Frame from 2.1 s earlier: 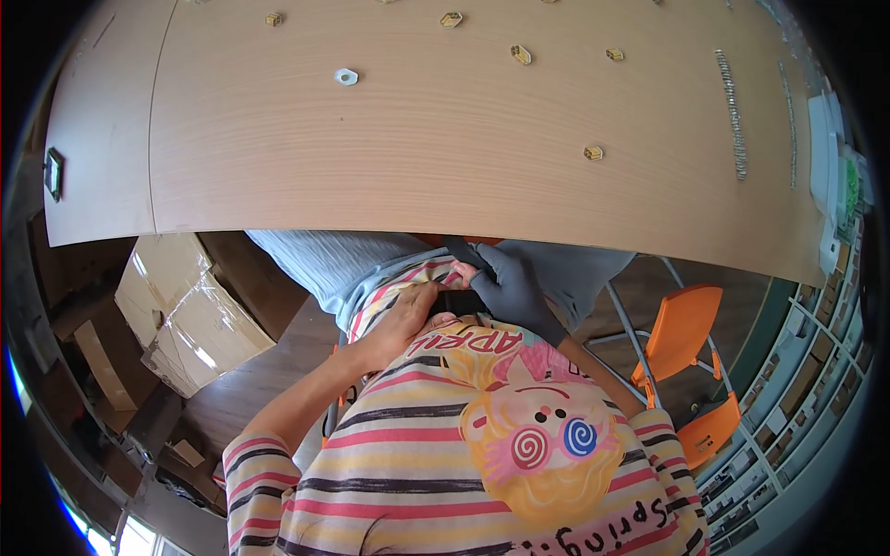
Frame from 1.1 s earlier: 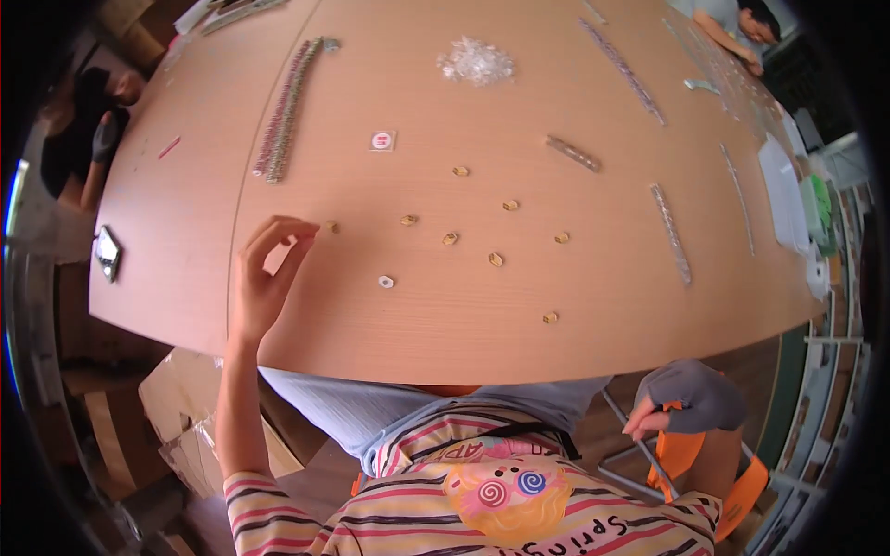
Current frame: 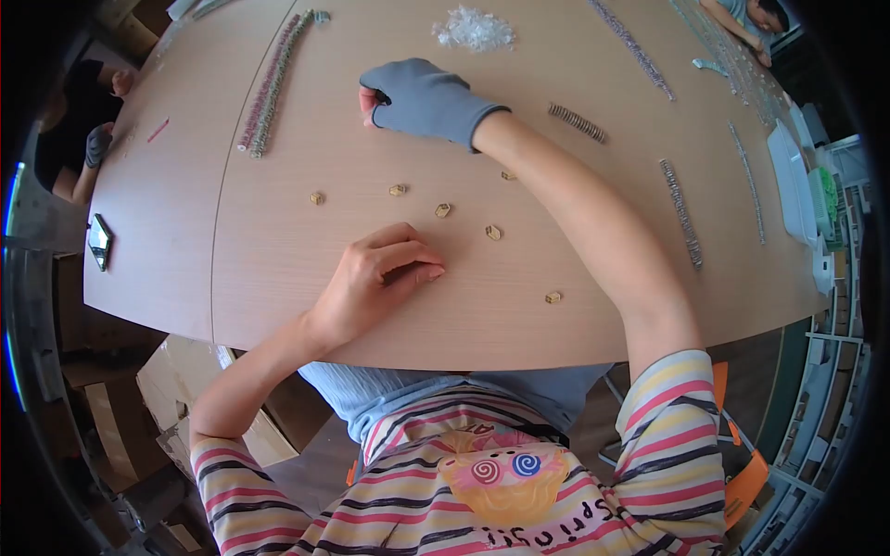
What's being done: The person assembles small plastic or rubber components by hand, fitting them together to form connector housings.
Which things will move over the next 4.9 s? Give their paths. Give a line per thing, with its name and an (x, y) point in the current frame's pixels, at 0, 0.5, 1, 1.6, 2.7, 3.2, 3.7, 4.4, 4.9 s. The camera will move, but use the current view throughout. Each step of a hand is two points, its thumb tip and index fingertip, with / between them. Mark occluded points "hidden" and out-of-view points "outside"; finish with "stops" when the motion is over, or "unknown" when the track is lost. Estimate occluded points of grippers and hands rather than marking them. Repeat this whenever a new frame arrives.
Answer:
clear square scraper with round label: (373, 114) (601, 299) (636, 321) (550, 300) (438, 273) (431, 262) (432, 261) (422, 274) (449, 235)
small yellow hexagonal piece: (355, 252) (355, 252) (355, 252) (355, 252) (355, 252) (409, 271) (412, 270) (408, 275) (409, 284)
right hand: (368, 118)/(375, 107) (583, 324)/(586, 315) (598, 328)/(601, 315) (531, 301)/(534, 293) (455, 291)/(457, 285) (449, 283)/(452, 275) (448, 286)/(454, 277) (442, 305)/(439, 288) (485, 259)/(483, 266)

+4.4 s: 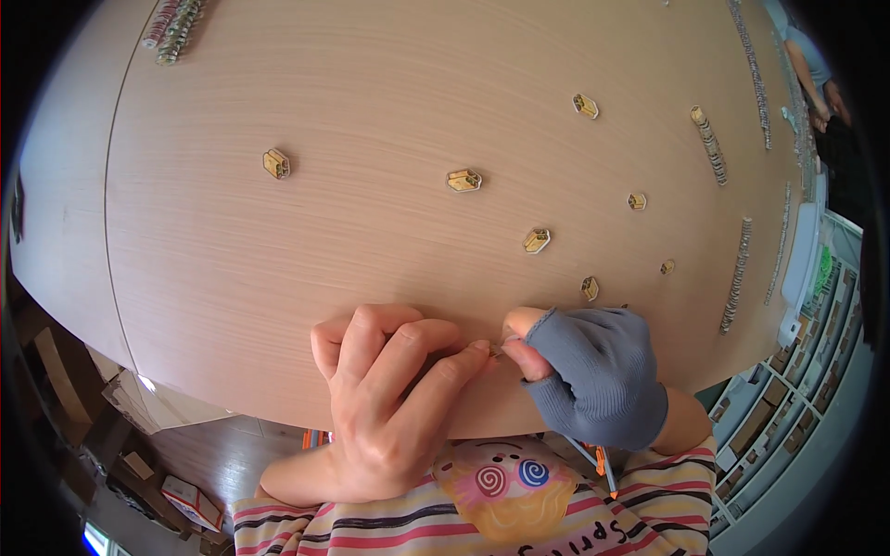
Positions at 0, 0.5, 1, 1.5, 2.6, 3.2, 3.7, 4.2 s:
clear square scraper with round label: (510, 342) (608, 342) (633, 288) (603, 319) (596, 335) (619, 325) (616, 274) (594, 262)
small yellow hexagonal piece: (495, 350) (474, 337) (409, 293) stops
small yellow hexagonal piece: (614, 334) (614, 334) (614, 334) (570, 331) (575, 348) (574, 339) hidden hidden
left hand: (473, 380)/(473, 349) (445, 348)/(443, 331) (573, 320)/(610, 280) (552, 346)/(569, 318) (558, 365)/(565, 343) (554, 356)/(563, 336) (527, 318)/(544, 277) (551, 290)/(562, 275)
right hand: (501, 349)/(506, 333) (604, 343)/(591, 342) (630, 289)/(633, 285) (601, 322)/(604, 317) (586, 342)/(599, 326) (615, 320)/(614, 320) (616, 267)/(613, 267) (592, 258)/(593, 254)

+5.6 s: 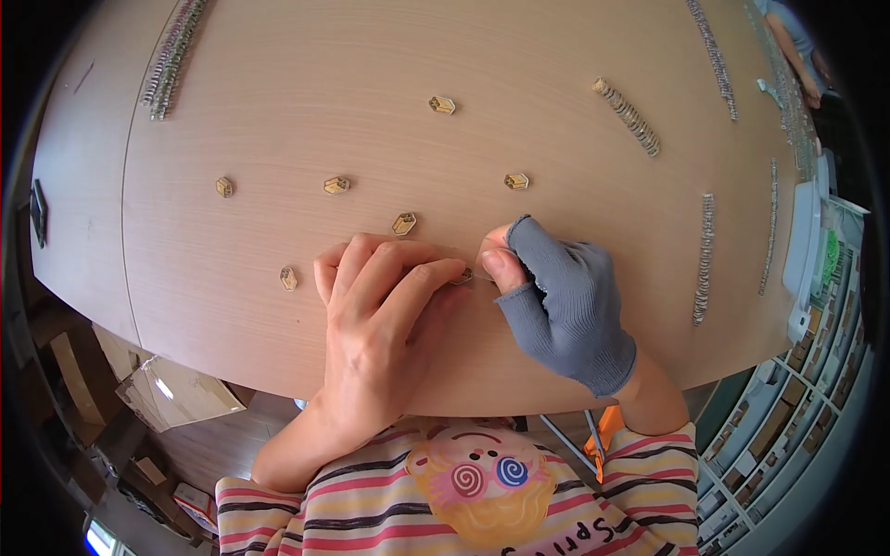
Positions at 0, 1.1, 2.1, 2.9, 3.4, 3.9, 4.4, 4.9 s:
clear square scraper with round label: (488, 261) (494, 241) (499, 222) (448, 210) (450, 223) (441, 230) (444, 222) (429, 222)
small yellow hexagonal piece: (466, 275) (465, 251) (453, 254) (408, 290) stops
small yellow hexagonal piece: (405, 224) (405, 224) (405, 224) (426, 233) (425, 239) (421, 244) (417, 239) (414, 239)
left hand: (449, 294)/(452, 269) (454, 270)/(443, 254) (442, 278)/(436, 257) (424, 250)/(414, 235) (421, 258)/(406, 243) (419, 264)/(404, 249) (418, 255)/(404, 242) (421, 255)/(407, 242)
right hand: (491, 257)/(495, 260) (479, 233)/(482, 216) (495, 211)/(482, 213) (440, 208)/(455, 202) (435, 223)/(449, 212) (434, 237)/(445, 228) (447, 213)/(457, 218) (428, 221)/(440, 219)

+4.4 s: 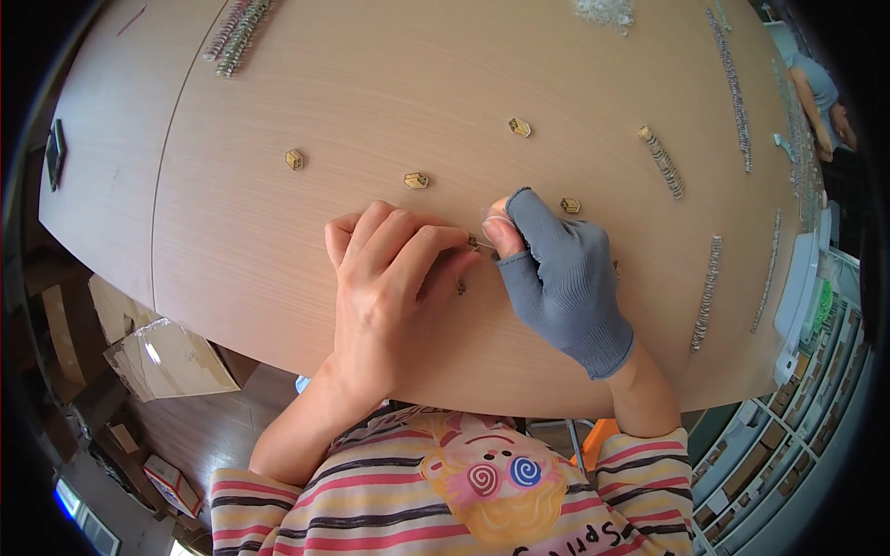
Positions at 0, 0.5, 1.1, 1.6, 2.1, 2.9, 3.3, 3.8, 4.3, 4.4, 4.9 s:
clear square scraper with round label: (492, 231) (478, 229) (491, 229) (478, 232) (483, 236) (460, 157) (458, 168) (456, 174) (465, 178) (460, 180) (445, 176)
small yellow hexagonal piece: (473, 242) (471, 242) (474, 242) (473, 250) (477, 250) (455, 263) stops
small yellow hexagonal piece: (416, 179) (416, 179) (416, 179) (416, 179) (416, 179) (427, 178) (436, 184) (437, 187) stops
left hand: (462, 258)/(456, 244) (465, 258)/(460, 244) (458, 252)/(457, 240) (459, 259)/(455, 246) (459, 258)/(455, 247) (415, 194)/(418, 164) (425, 200)/(418, 185) (427, 203)/(417, 189) (425, 210)/(421, 187) stops
right hand: (496, 223)/(504, 229) (478, 228)/(488, 228) (495, 218)/(502, 224) (472, 233)/(489, 235) (483, 232)/(500, 237) (458, 143)/(479, 163) (459, 155)/(473, 168) (460, 164)/(473, 173) (462, 169)/(473, 178) (462, 170)/(473, 179) (443, 172)/(465, 179)

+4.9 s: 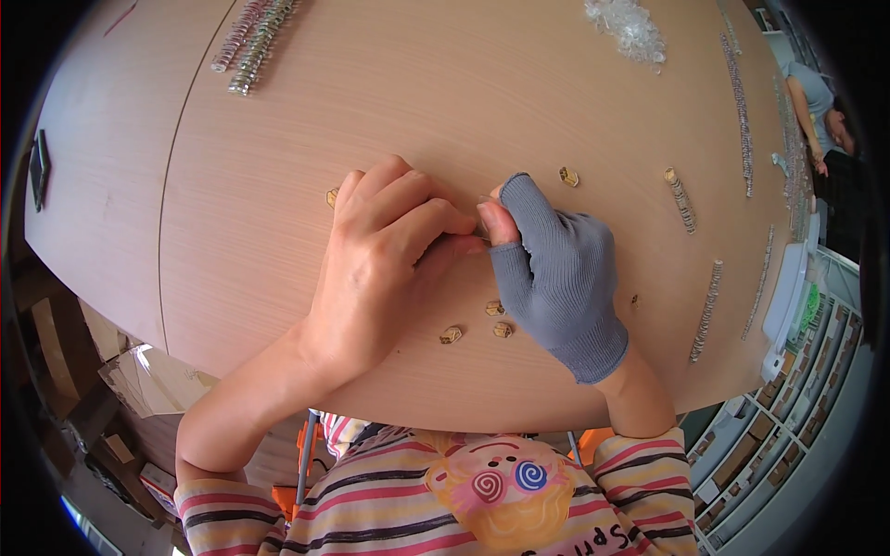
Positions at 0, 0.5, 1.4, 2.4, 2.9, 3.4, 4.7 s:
clear square scraper with round label: (484, 217) (498, 211) (477, 211) (498, 222) (530, 279) (574, 326) (574, 326)
small yellow hexagonal piece: (478, 231) (468, 222) (467, 219) (467, 249) (467, 265) stops
long purple row of stacked pieces: (740, 113) (740, 113) (740, 113) (740, 113) (740, 113) (740, 113) outside
left hand: (456, 248)/(455, 228) (454, 241)/(437, 212) (436, 220)/(426, 217) (432, 242)/(439, 241) (340, 224)/(336, 181) (329, 210)/(331, 185) (353, 245)/(351, 219)
right hand: (479, 210)/(499, 217) (498, 188)/(506, 199) (477, 191)/(494, 204) (487, 182)/(494, 194) (525, 253)/(528, 245) (597, 278)/(610, 255) outside

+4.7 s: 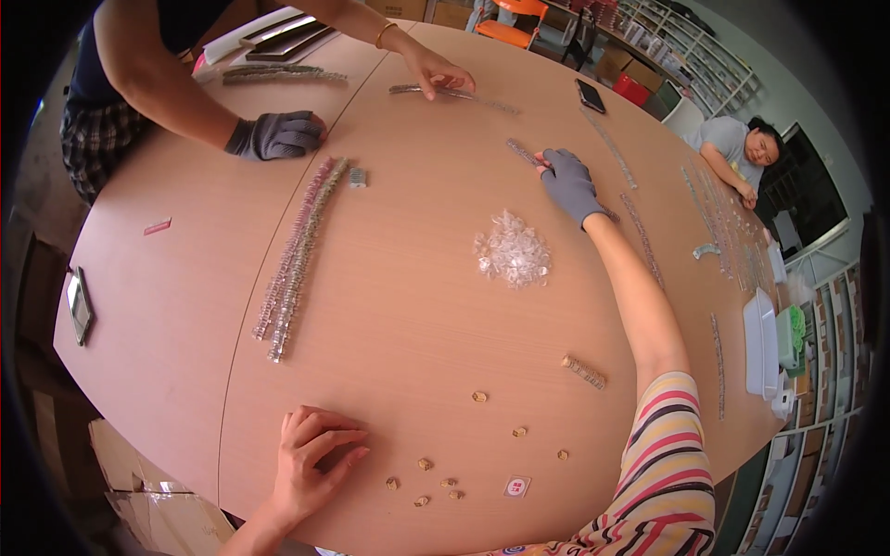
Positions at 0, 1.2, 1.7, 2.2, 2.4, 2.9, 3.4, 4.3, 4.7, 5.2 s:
clear square scraper with round label: (516, 486) (516, 486) (527, 478) (455, 425) (459, 409) (436, 420) (430, 418) stops
small yellow hexagonal piece: (350, 430) (350, 430) (377, 422) (418, 422) (420, 420) (423, 428) stops
long purple row of stacked pieces: (559, 178) hidden (424, 190) (424, 190) (424, 190) hidden hidden hidden hidden hidden
left hand: (360, 453)/(356, 437) (314, 442)/(318, 418) (365, 425)/(374, 401) (407, 426)/(419, 407) (411, 430)/(425, 405) (404, 431)/(404, 403) (406, 430)/(399, 410) (401, 435)/(403, 419) (408, 444)/(417, 425) (404, 436)/(403, 429)
right hand: (537, 169)/(536, 160) (532, 448)/(533, 416) (524, 475)/(541, 465) (452, 418)/(454, 424) (458, 405)/(468, 407) (437, 425)/(446, 419) (431, 428)/(439, 420) stops

